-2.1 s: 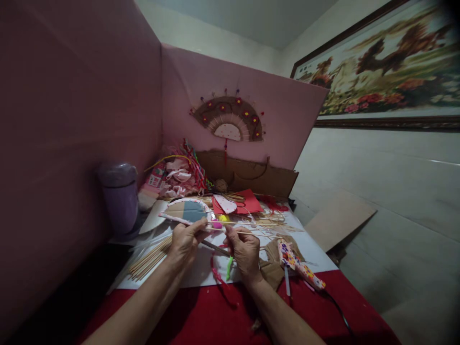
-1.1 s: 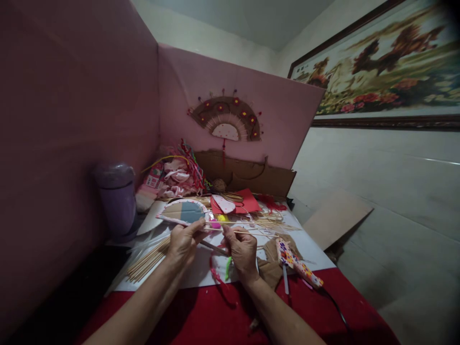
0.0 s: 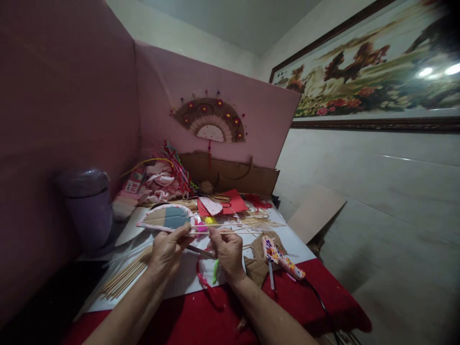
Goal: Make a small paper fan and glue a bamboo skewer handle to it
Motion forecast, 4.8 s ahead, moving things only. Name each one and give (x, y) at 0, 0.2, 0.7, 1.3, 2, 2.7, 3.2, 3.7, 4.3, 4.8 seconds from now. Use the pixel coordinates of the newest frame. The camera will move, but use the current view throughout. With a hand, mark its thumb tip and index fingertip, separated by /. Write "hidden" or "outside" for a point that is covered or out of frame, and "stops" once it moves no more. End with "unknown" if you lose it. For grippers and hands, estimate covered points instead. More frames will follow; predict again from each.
semicircular cardboard fan with pink trim and a skewer rib: (168, 218) (167, 218) (166, 219) (167, 218) (167, 218) (174, 217) (178, 221) (176, 218) (175, 216) (181, 218)
bamboo skewer: (225, 225) (224, 226) (223, 226) (224, 227) (224, 226) (227, 230) (232, 233) (233, 231) (233, 229) (230, 224)
right hand: (211, 228)/(209, 243) (211, 228)/(209, 242) (210, 229)/(210, 243) (209, 231)/(209, 244) (209, 233)/(207, 244) (203, 242)/(203, 235) (213, 234)/(213, 228) (214, 232)/(215, 230) (216, 230)/(216, 230) (230, 219)/(226, 225)

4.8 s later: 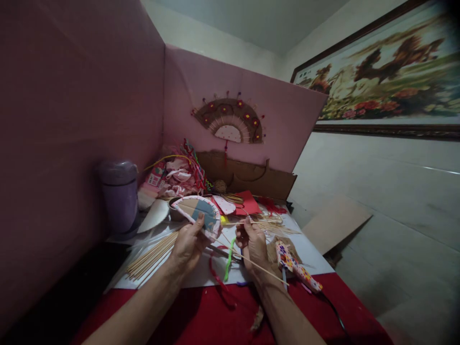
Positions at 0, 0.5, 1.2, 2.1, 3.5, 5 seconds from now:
semicircular cardboard fan with pink trim and a skewer rib: (199, 212) (203, 214) (235, 209) (234, 210) (217, 217) (196, 212)
bamboo skewer: (246, 223) (230, 247) (238, 248) stops
left hand: (205, 216)/(210, 219) (211, 218)/(213, 220) (211, 224)/(212, 226) (223, 232)/(216, 229) (222, 225)/(225, 232) (212, 220)/(212, 221)
right hand: (247, 218)/(242, 224) (234, 221)/(227, 226) (244, 220)/(247, 229) (243, 220)/(246, 229) (234, 226)/(235, 238) (228, 228)/(230, 233)

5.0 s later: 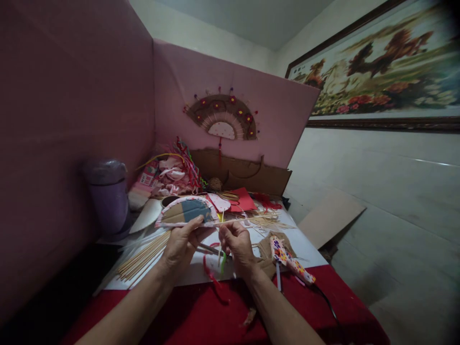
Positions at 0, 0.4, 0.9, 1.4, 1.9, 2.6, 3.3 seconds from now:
semicircular cardboard fan with pink trim and a skewer rib: (187, 211) (184, 211) (186, 211) (187, 212) (205, 219) (212, 227) (211, 226)
floral hot glue gun: (287, 260) (276, 244) (281, 251) (287, 244) (321, 222) (262, 252) (260, 255)
left hand: (204, 218)/(204, 219) (197, 216)/(197, 215) (197, 217)/(200, 214) (199, 218)/(201, 215) (219, 231)/(218, 238) (223, 231)/(227, 238) (222, 230)/(227, 238)
right hand: (221, 226)/(223, 231) (267, 239)/(259, 230) (288, 263)/(281, 249) (289, 254)/(286, 246) (314, 232)/(310, 235) (261, 271)/(283, 281) (258, 268)/(255, 274)

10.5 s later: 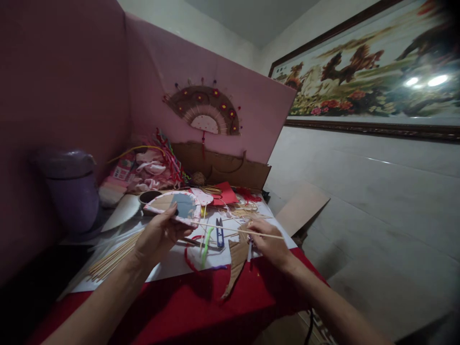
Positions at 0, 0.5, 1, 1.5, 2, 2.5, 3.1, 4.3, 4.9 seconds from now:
semicircular cardboard fan with pink trim and a skewer rib: (175, 205) (168, 202) (167, 205) (171, 210) (182, 217) (182, 216) (181, 216) (170, 209) (171, 210)
bamboo skewer: (203, 237) (201, 230) (223, 212) (246, 220) (231, 267) (223, 273) (220, 275) (218, 260) (219, 261)
floral hot glue gun: (253, 235) (260, 241) stops
left hand: (179, 208)/(184, 210) (175, 205)/(182, 205) (174, 207)/(181, 210) (178, 209)/(184, 209) (185, 218)/(190, 219) (186, 218)/(189, 219) (185, 217)/(188, 218) (175, 210)/(178, 207) (177, 211)/(178, 210)
right hand: (249, 230)/(244, 231) (198, 217)/(203, 225) (224, 215)/(225, 215) (242, 218)/(244, 218) (222, 256)/(215, 254) (220, 272)/(211, 265) (217, 276)/(206, 270) (206, 255)/(203, 258) (205, 255)/(205, 260)

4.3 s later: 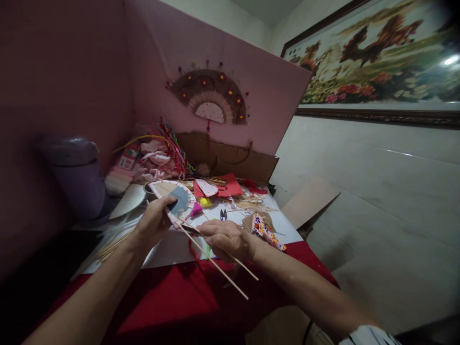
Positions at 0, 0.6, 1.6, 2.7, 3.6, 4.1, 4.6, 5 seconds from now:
semicircular cardboard fan with pink trim and a skewer rib: (173, 198) (174, 199) (172, 197) (167, 193) (170, 193) (168, 193) (164, 194) (168, 194)
bamboo skewer: (221, 250) (223, 252) (223, 239) (219, 211) (228, 211) (227, 211) (222, 203) (226, 204)
left hand: (178, 200)/(181, 197) (181, 200)/(182, 200) (177, 198)/(179, 195) (176, 194)/(179, 195) (192, 207)/(186, 205) (191, 208)/(183, 207) (183, 205)/(178, 204) (185, 207)/(182, 204)
right hand: (209, 245)/(207, 247) (209, 245)/(208, 250) (207, 239)/(202, 230) (198, 209)/(195, 215) (200, 212)/(199, 215) (199, 212)/(197, 214) (203, 209)/(199, 205) (203, 209)/(201, 206)

